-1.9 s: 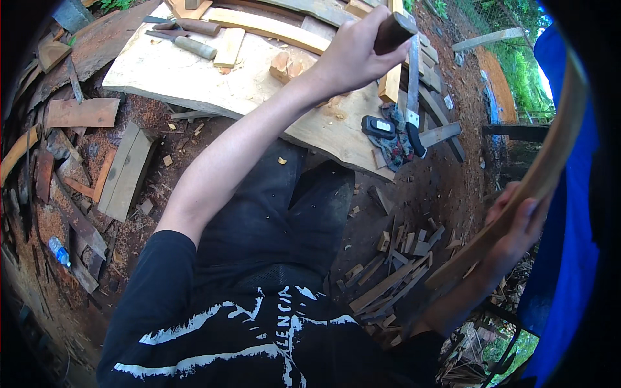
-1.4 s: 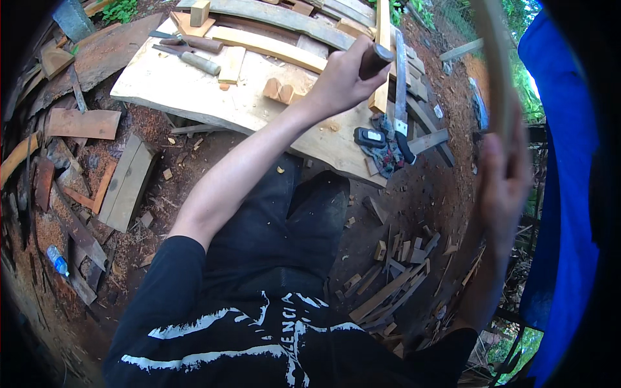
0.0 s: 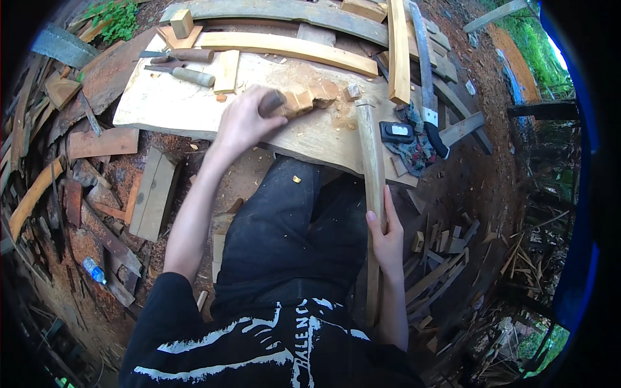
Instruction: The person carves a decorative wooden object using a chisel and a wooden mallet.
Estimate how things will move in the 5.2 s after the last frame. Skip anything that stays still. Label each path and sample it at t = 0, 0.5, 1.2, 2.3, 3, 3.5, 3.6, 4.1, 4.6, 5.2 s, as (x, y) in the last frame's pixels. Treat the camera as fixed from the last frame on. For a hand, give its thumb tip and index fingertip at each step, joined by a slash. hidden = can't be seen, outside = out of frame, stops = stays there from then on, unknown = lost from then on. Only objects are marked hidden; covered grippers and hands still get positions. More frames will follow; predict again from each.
chisel with dark wooden handle: (269, 104) (266, 154) (305, 143) (266, 105) (238, 97) (271, 44) (279, 43) (295, 36) (315, 11) (312, 9)
long wooden mallet stick: (375, 194) (359, 193) (351, 190) (362, 171) (346, 159) (342, 161) (343, 161) (341, 159) (340, 158) hidden
carved zigzag wooden piece: (305, 100) (296, 122) (306, 108) (316, 122) (287, 105) stops
left hand: (280, 119)/(274, 96) (291, 158)/(268, 139) (326, 146)/(300, 127) (290, 116)/(293, 90) (274, 91)/(249, 97) outside outside outside/(321, 3) outside outside
right hand: (370, 212)/(386, 186) (355, 213)/(371, 186) (348, 211)/(365, 180) (357, 187)/(374, 157) (341, 176)/(359, 142) (337, 175)/(353, 141) (337, 175)/(353, 140) stops

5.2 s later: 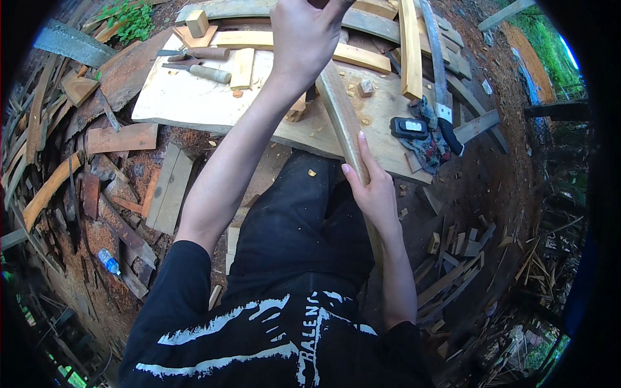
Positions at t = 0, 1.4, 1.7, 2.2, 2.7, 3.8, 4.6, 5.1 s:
chisel with dark wooden handle: (318, 8) (341, 18) (331, 22) (324, 32) (337, 47) (326, 49) (298, 47) (208, 86)
long wooden mallet stick: hidden (531, 121) (580, 123) (569, 140) (556, 139) (554, 164) (521, 127) (425, 153)
left hand: outside (372, 18)/(346, 11) (360, 16)/(336, 10) (352, 26)/(330, 18) (361, 40)/(338, 29) (354, 42)/(329, 32) (321, 43)/(299, 32) (175, 43)/(171, 57)

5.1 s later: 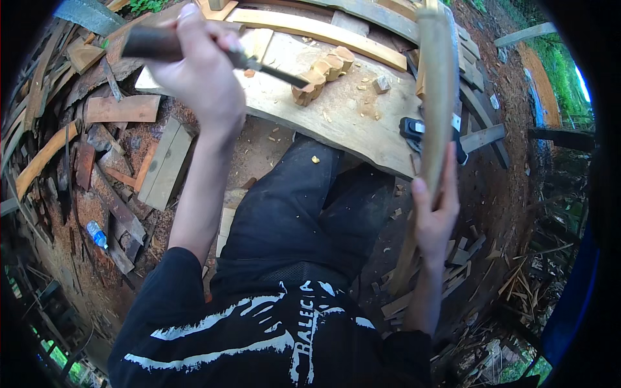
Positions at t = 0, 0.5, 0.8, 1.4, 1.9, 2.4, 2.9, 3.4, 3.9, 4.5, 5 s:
chisel with dark wooden handle: (225, 57) (254, 67) (298, 86) (265, 51) (294, 31) (318, 25) (354, 1) outside outside outside (364, 0)
long wooden mallet stick: (434, 155) (364, 192) (354, 196) (348, 193) (342, 187) (341, 185) (341, 183) (342, 184) (343, 184) (497, 167) (469, 76)
left hand: (197, 9)/(189, 23) (285, 73)/(266, 60) (314, 99)/(298, 76) (302, 48)/(288, 47) outside outside outside (419, 11)/outside (419, 5)/(394, 2) (405, 4)/outside (392, 6)/outside
right hand: (419, 180)/(451, 145) (360, 214)/(377, 179) (349, 221)/(365, 186) (343, 215)/(358, 180) (339, 209)/(353, 173) (338, 209)/(353, 173) (339, 208)/(354, 173) (338, 208)/(355, 174) (337, 208)/(355, 174) (475, 185)/(501, 160) (470, 110)/(482, 47)

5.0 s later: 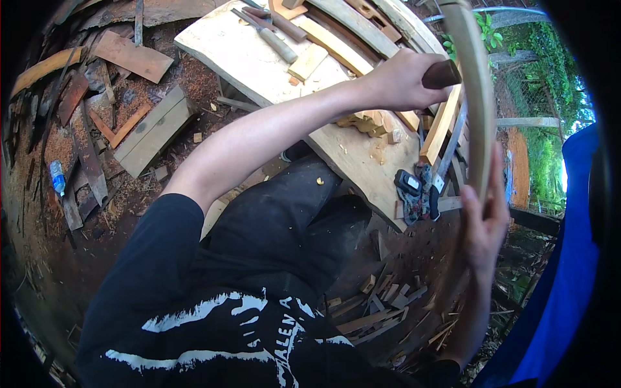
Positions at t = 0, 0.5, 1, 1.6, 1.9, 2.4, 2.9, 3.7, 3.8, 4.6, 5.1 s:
chisel with dark wooden handle: (434, 78) (432, 72) (429, 62) (425, 66) (424, 68) (431, 76) (424, 70) (428, 74) (429, 67) (429, 71) (434, 74)
long wooden mallet stick: (480, 165) (537, 227) (540, 194) (543, 203) (540, 198) (492, 181) (512, 186) (529, 190) (549, 232) (540, 218) (534, 241)
left hand: (453, 94)/(445, 79) (454, 88)/(445, 76) (453, 82)/(446, 73) (452, 85)/(442, 80) (451, 87)/(443, 78) (450, 91)/(442, 80) (451, 88)/(442, 77) (441, 87)/(434, 76) (445, 87)/(437, 76) (446, 92)/(446, 72) (447, 93)/(445, 75)
right hand: (473, 188)/(497, 148) (553, 211)/(567, 190) (522, 200)/(553, 176) (532, 203)/(562, 180) (528, 202)/(557, 178) (484, 204)/(516, 167) (504, 196)/(513, 170) (518, 200)/(522, 179) (560, 217)/(545, 206) (528, 216)/(555, 192) (521, 245)/(517, 215)

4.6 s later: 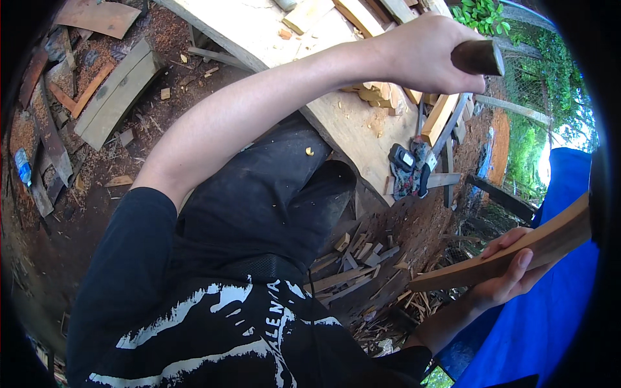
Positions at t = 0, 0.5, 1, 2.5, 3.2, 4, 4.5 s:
chisel with dark wooden handle: (465, 58) (466, 61) (448, 62) (450, 46) (445, 54) (436, 65) (437, 68)
long wooden mallet stick: (539, 247) (530, 272) (480, 169) (525, 232) (497, 205) (485, 178) (521, 237)
left hand: (482, 90)/(482, 64) (479, 89)/(476, 66) (462, 84)/(460, 67) (477, 72)/(476, 63) (462, 81)/(453, 65) (454, 85)/(461, 68) (451, 86)/(455, 71)
right hand: (532, 248)/(555, 224) (519, 273)/(520, 238) (508, 212)/(499, 188) (518, 242)/(537, 216) (469, 219)/(483, 181) (473, 204)/(502, 177) (511, 226)/(533, 203)

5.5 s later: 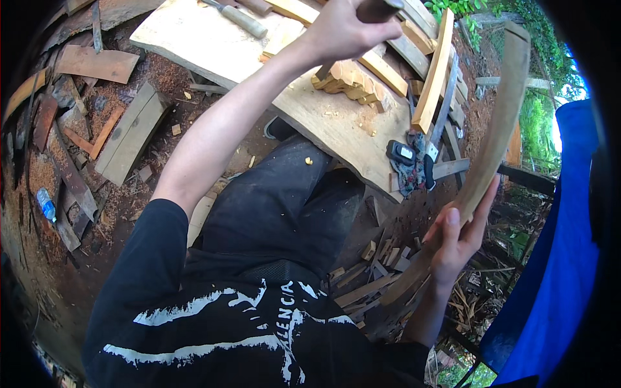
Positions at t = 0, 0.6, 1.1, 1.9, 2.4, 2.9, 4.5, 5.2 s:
chisel with dark wooden handle: (361, 24) (380, 31) (387, 47) (338, 20) (289, 68) (319, 82) (386, 61) (396, 58)
long wooden mallet stick: (475, 184) (518, 193) (442, 139) (505, 174) (375, 175) (357, 175) (360, 175) (489, 165)
carved zigzag wooden piece: (350, 83) (350, 83) (350, 83) (350, 83) (350, 94) (342, 94) hidden (351, 106)
left hand: (398, 32)/(391, 30) (409, 52)/(404, 43) (403, 62)/(398, 56) (377, 17)/(371, 19) (325, 85)/(342, 68) (329, 106)/(325, 76) (421, 74)/(403, 74) (428, 76)/(411, 70)
right hand: (455, 206)/(496, 178) (497, 199)/(539, 173) (453, 164)/(467, 127) (483, 168)/(516, 152) (362, 193)/(394, 169) (344, 195)/(373, 170) (348, 190)/(376, 164) (494, 192)/(516, 143)

